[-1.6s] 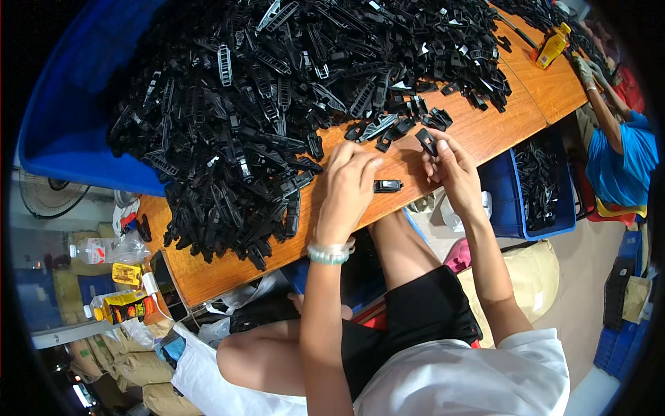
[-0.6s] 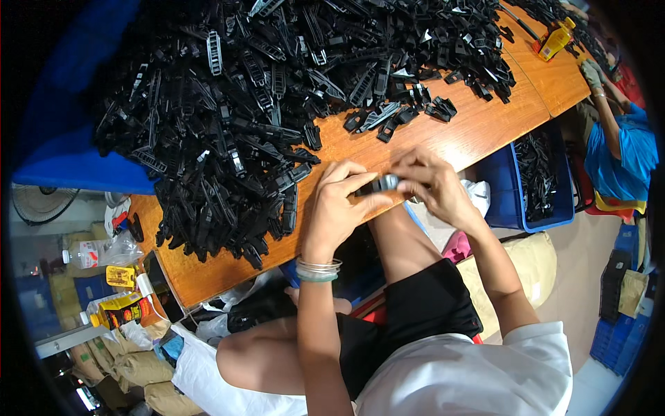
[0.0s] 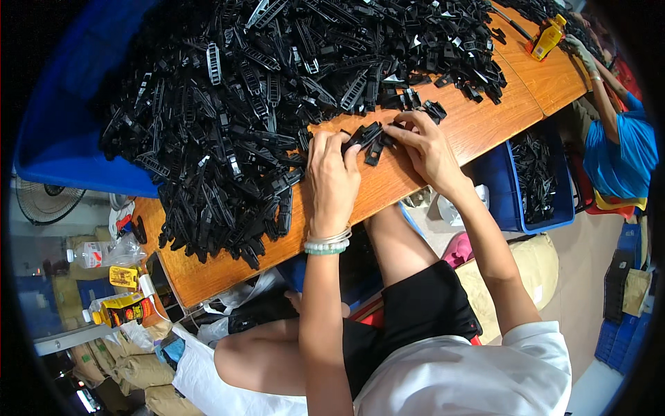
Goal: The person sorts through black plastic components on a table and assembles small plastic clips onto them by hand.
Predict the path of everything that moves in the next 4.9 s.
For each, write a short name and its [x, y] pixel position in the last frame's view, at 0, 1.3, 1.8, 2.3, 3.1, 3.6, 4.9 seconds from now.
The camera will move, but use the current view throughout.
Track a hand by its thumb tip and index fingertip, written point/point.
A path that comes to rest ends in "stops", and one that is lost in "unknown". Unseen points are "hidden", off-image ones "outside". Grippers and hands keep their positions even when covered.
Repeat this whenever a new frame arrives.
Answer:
long black plastic component: [361, 138] [349, 200] hidden hidden hidden hidden hidden
small black plastic clip: [393, 134] [363, 196] hidden hidden hidden hidden hidden
long black plastic component: hidden [283, 214] [288, 212] [322, 195] [332, 195] hidden hidden
small black plastic clip: hidden [369, 159] [368, 160] [377, 181] [353, 196] hidden hidden
small black plastic clip: hidden [378, 140] [378, 140] [378, 140] [378, 140] [378, 140] [387, 129]
left hand: [352, 148]/[344, 140] [351, 207]/[346, 194] [298, 220]/[283, 214] [323, 206]/[318, 192] [331, 206]/[325, 194] [279, 226]/[267, 206] [288, 229]/[250, 221]
right hand: [397, 147]/[387, 126] [375, 205]/[363, 191] [375, 166]/[368, 151] [381, 170]/[369, 173] [363, 206]/[361, 188] [385, 225]/[380, 213] [397, 129]/[390, 116]

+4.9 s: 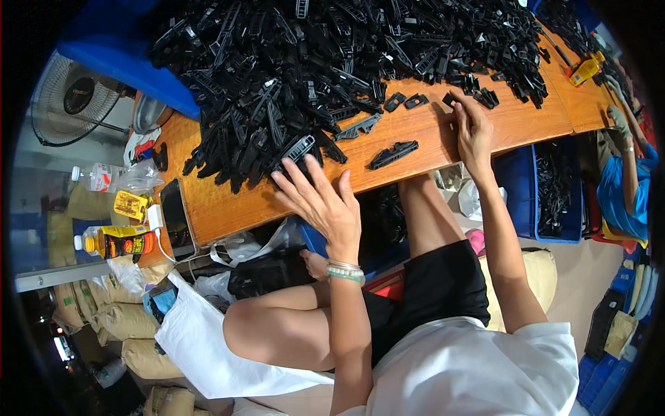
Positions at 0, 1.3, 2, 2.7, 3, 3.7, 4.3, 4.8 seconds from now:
long black plastic component: [394, 155] [387, 161] [401, 169] hidden hidden hidden hidden hidden
small black plastic clip: [452, 101] [421, 150] [421, 161] hidden hidden hidden hidden hidden
long black plastic component: hidden [383, 137] [383, 137] [386, 146] [387, 157] [397, 158] [392, 163] [393, 164]
small black plastic clip: [416, 101] [416, 101] [416, 101] [414, 103] [419, 126] [417, 150] [406, 161] [406, 162]
left hand: [342, 170]/[308, 152] [387, 172]/[382, 154] [389, 178]/[387, 164] [377, 163]/[376, 154] [379, 168]/[371, 159] [382, 174]/[380, 161] [388, 176]/[385, 162] [392, 177]/[389, 162]
right hand: [455, 105]/[450, 93] [422, 162]/[416, 145] [428, 175]/[421, 156] [414, 113]/[410, 92] [416, 134]/[418, 120] [427, 162]/[416, 145] [416, 175]/[410, 157] [418, 177]/[407, 156]

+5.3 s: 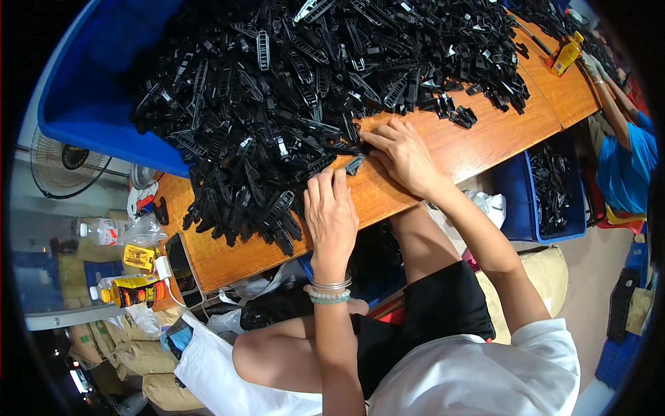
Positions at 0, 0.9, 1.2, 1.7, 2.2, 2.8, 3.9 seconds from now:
long black plastic component: [350, 166] [388, 180] [378, 185] hidden hidden hidden hidden
small black plastic clip: [367, 144] [408, 171] [392, 182] hidden hidden hidden hidden
bunch of small black plastic clips: hidden [493, 80] [493, 80] [492, 79] [474, 80] [425, 109] [429, 121]
left hand: [346, 188]/[342, 173] [372, 195]/[373, 182] [372, 197]/[372, 181] [419, 207]/[404, 171] [484, 163]/[495, 134] [464, 156]/[457, 104] [371, 103]/[364, 90]
right hand: [375, 155]/[365, 134] [417, 180]/[407, 162] [403, 190]/[390, 174] [471, 81]/[473, 63] [478, 60]/[479, 61] [428, 86]/[428, 87] [476, 82]/[478, 75]

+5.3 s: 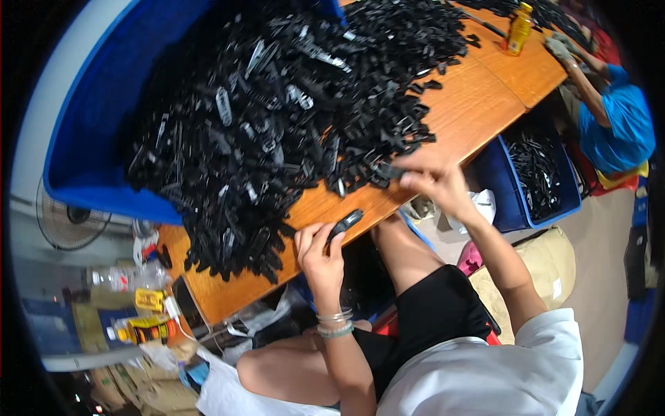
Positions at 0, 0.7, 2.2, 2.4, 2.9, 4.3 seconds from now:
long black plastic component: [344, 225] [344, 239] hidden hidden hidden hidden
small black plastic clip: [391, 172] [359, 232] hidden hidden hidden hidden
small black plastic clip: hidden hidden [353, 226] [357, 224] [348, 242] hidden
small black plastic clip: hidden hidden [350, 192] [350, 192] [350, 192] [346, 230]
left hand: [340, 235]/[332, 226] [350, 244]/[340, 227] [330, 246]/[323, 233] [328, 247]/[324, 233] [332, 249]/[326, 234] [321, 243]/[315, 234]
right hand: [401, 183]/[395, 166] [373, 242]/[360, 228] [359, 228]/[352, 214] [364, 231]/[357, 213] [361, 246]/[350, 231] [360, 236]/[356, 222]

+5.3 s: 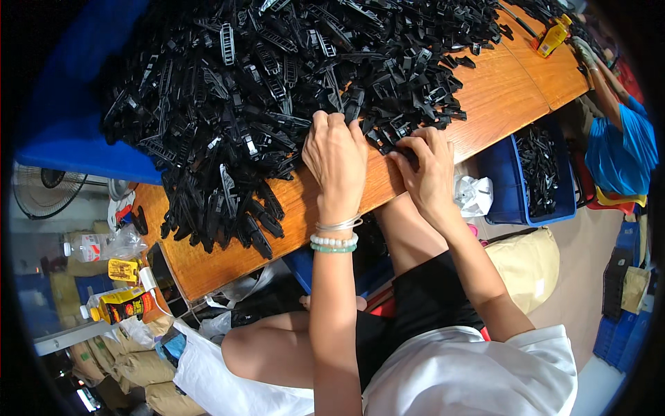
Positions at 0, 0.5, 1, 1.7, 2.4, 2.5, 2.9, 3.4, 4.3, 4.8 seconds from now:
long black plastic component: [352, 106] [363, 191] [362, 195] [357, 201] hidden hidden hidden hidden hidden hidden
small black plastic clip: [407, 154] [407, 169] [392, 189] [374, 196] hidden hidden hidden hidden hidden hidden
long black plastic component: hidden [299, 158] [299, 158] [299, 158] [302, 153] [304, 152] [315, 151] [337, 189] [359, 236] hidden
small black plastic clip: hidden hidden hidden hidden [375, 147] [373, 144] [367, 161] [380, 172] [373, 222] hidden
long black plastic component: hidden hidden hidden hidden hidden hidden hidden [286, 184] [286, 184] [321, 198]
left hand: [351, 122]/[340, 118] [346, 204]/[342, 195] [344, 207]/[342, 196] [347, 208]/[345, 196] [302, 166]/[294, 155] [305, 164]/[299, 154] [311, 164]/[301, 155] [339, 199]/[338, 197] [316, 192]/[309, 174] [340, 205]/[331, 194]
right hand: [399, 157]/[403, 146] [405, 164]/[402, 157] [396, 202]/[387, 178] [387, 208]/[376, 191] [365, 152]/[371, 136] [366, 154]/[370, 142] [374, 177]/[374, 164] [387, 184]/[389, 165] [381, 221]/[371, 207] [371, 164]/[370, 151]

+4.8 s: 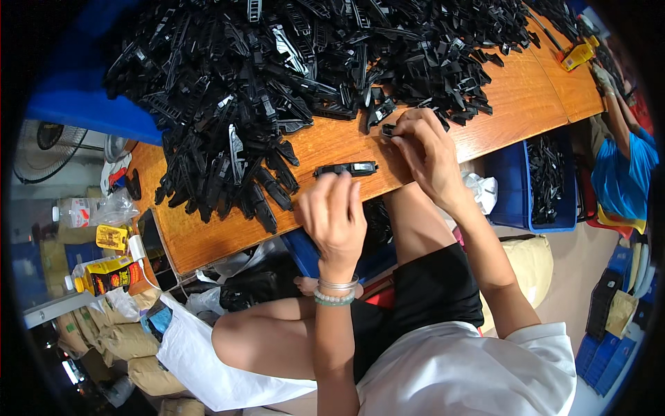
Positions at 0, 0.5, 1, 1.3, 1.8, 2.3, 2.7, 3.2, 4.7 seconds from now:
long black plastic component: [347, 170] [356, 168] [360, 209] hidden hidden hidden hidden hidden hidden
small black plastic clip: [392, 130] [385, 163] [381, 200] hidden hidden hidden hidden hidden hidden
long black plastic component: [273, 189] [273, 189] [273, 189] [274, 189] [318, 197] [342, 184] [345, 183] hidden hidden
small black plastic clip: hidden hidden [381, 112] [380, 115] [383, 136] [381, 152] [365, 175] hidden hidden
left hand: [356, 184]/[348, 170] [340, 180]/[340, 165] [333, 202]/[343, 180] [274, 212]/[272, 187] [332, 200]/[318, 192] [333, 195]/[327, 180] [333, 196]/[330, 181] [290, 192]/[284, 173] [330, 182]/[319, 155]
right hand: [393, 145]/[395, 131] [395, 174]/[390, 153] [397, 211]/[384, 184] [406, 139]/[391, 111] [384, 147]/[386, 124] [379, 166]/[376, 140] [380, 185]/[370, 166] [390, 188]/[385, 170] [386, 179]/[372, 157]

